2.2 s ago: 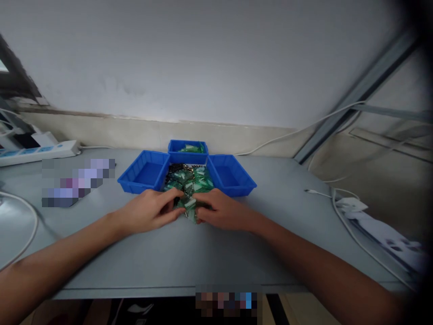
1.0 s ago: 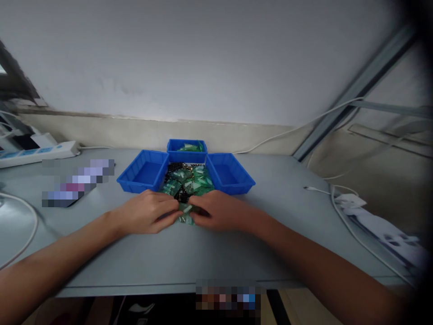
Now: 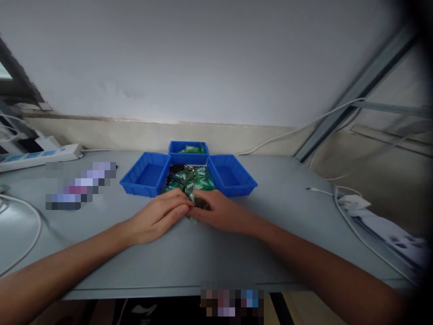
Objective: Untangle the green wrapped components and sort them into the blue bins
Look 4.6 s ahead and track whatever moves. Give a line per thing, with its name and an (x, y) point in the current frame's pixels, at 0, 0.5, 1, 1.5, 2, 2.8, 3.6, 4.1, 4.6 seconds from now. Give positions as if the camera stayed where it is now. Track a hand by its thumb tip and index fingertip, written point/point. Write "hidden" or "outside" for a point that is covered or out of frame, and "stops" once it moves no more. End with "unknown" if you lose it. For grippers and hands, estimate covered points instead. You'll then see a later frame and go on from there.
small green plastic packet: (194, 205) (189, 200) (189, 197) (189, 193) (187, 194) (191, 202) (192, 198) (191, 202) (189, 195)
left hand: (185, 207)/(193, 213) (187, 207)/(182, 205) (186, 200)/(172, 207) (179, 186)/(183, 200) (184, 194)/(182, 181) (184, 207)/(191, 207) (179, 204)/(185, 203) (180, 206)/(187, 199) (182, 198)/(173, 207)
right hand: (187, 216)/(197, 213) (194, 207)/(196, 205) (193, 205)/(199, 207) (194, 197)/(198, 196) (193, 202)/(196, 197) (191, 207)/(191, 203) (196, 196)/(193, 183) (202, 194)/(195, 197) (191, 201)/(204, 205)

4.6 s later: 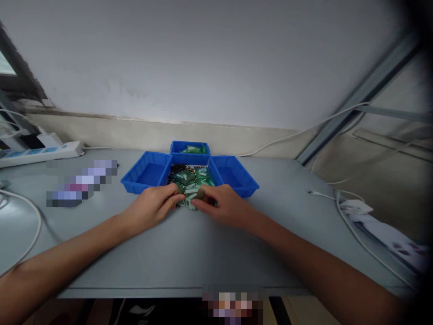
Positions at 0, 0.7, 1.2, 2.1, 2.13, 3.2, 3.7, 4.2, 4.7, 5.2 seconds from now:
small green plastic packet: (191, 196) (188, 214) (195, 207) (194, 132) (193, 133) hidden hidden hidden hidden hidden
small green plastic packet: hidden hidden hidden hidden hidden (196, 164) (183, 207) (185, 216) (187, 212) (187, 218)
left hand: (183, 198)/(174, 208) (190, 217)/(180, 223) (187, 206)/(187, 195) (166, 183)/(167, 180) (166, 184)/(167, 180) (181, 210)/(175, 214) (186, 217)/(177, 225) (184, 220)/(167, 236) (185, 216)/(171, 231) (178, 219)/(180, 215)
right hand: (193, 202)/(206, 206) (190, 219)/(204, 223) (200, 213)/(202, 219) (201, 135)/(200, 135) (199, 136)/(198, 136) (204, 162)/(196, 161) (194, 207)/(190, 208) (193, 216)/(195, 220) (194, 212)/(201, 218) (193, 210)/(195, 210)

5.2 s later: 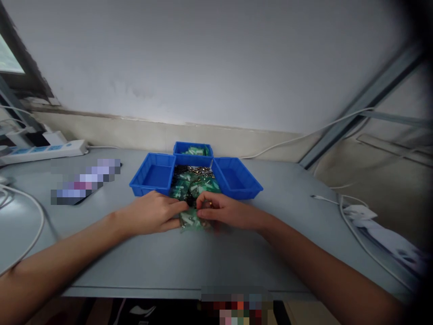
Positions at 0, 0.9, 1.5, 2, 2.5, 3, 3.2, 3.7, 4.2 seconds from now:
small green plastic packet: (191, 219) (192, 224) (192, 220) (196, 206) (196, 205) (193, 209) (192, 213) (197, 218) (195, 221)
left hand: (182, 220)/(184, 216) (189, 223)/(184, 222) (190, 219)/(183, 219) (192, 204)/(182, 210) (192, 204)/(191, 194) (193, 213)/(190, 199) (194, 223)/(190, 216) (193, 214)/(192, 212) (192, 229)/(178, 233)
right hand: (199, 211)/(200, 211) (200, 226)/(210, 219) (198, 223)/(210, 215) (203, 212)/(212, 209) (205, 218)/(212, 218) (198, 218)/(207, 227) (196, 223)/(206, 231) (203, 224)/(217, 225) (202, 223)/(204, 220)

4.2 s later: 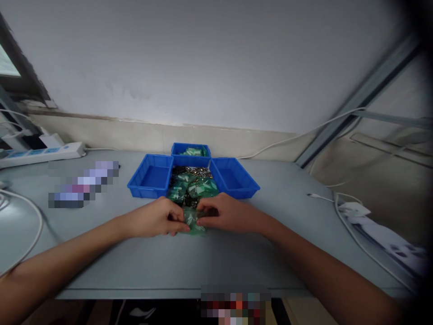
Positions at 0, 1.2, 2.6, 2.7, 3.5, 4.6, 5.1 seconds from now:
small green plastic packet: (193, 221) (195, 217) (192, 212) stops
left hand: (190, 229)/(176, 234) (189, 227)/(178, 228) (191, 219)/(177, 222) (190, 218)/(177, 221) (189, 218)/(178, 222) (190, 219)/(180, 222) (189, 217)/(188, 222)

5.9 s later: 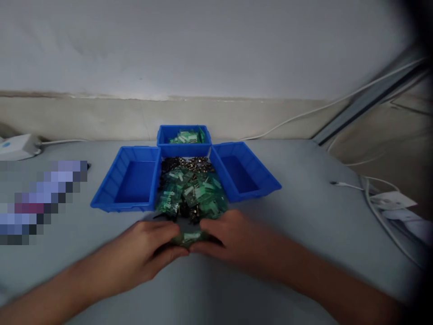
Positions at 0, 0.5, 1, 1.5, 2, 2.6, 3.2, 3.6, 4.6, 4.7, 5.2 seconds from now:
small green plastic packet: (191, 237) (186, 239) (187, 234) (184, 242) (184, 244) (197, 244) (182, 247) (184, 241) (182, 244) (184, 246) (186, 242)
left hand: (184, 253)/(177, 256) (186, 258)/(172, 262) (169, 253)/(178, 247) (179, 252)/(166, 258) (180, 261)/(161, 267) (181, 269)/(183, 261) (180, 253)/(172, 251) (180, 261)/(189, 226) (178, 250)/(175, 250) (181, 257)/(175, 258) (181, 251)/(176, 232)
right hand: (193, 248)/(207, 243) (192, 248)/(201, 257) (189, 249)/(207, 249) (190, 256)/(199, 248) (191, 253)/(211, 254) (197, 263)/(209, 257) (197, 249)/(208, 252) (192, 260)/(198, 248) (192, 235)/(208, 237) (192, 242)/(201, 242) (194, 253)/(186, 247)

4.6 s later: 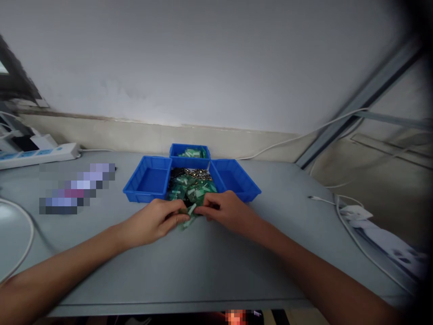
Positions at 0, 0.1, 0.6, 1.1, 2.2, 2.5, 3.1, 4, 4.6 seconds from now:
small green plastic packet: (189, 217) (190, 217) (192, 213) (191, 209) (189, 206) (190, 209) (192, 201) (199, 210) (193, 212)
left hand: (187, 217)/(184, 221) (189, 221)/(184, 225) (189, 215)/(186, 208) (187, 213)/(177, 220) (186, 207)/(181, 217) (187, 210)/(185, 214) (188, 206)/(184, 202) (190, 222)/(192, 224) (188, 214)/(181, 220)
right hand: (196, 210)/(206, 216) (196, 214)/(202, 218) (197, 219)/(192, 218) (197, 209)/(197, 211) (211, 216)/(211, 214) (193, 221)/(193, 213) (197, 207)/(199, 206) (193, 223)/(202, 222) (196, 214)/(196, 213)

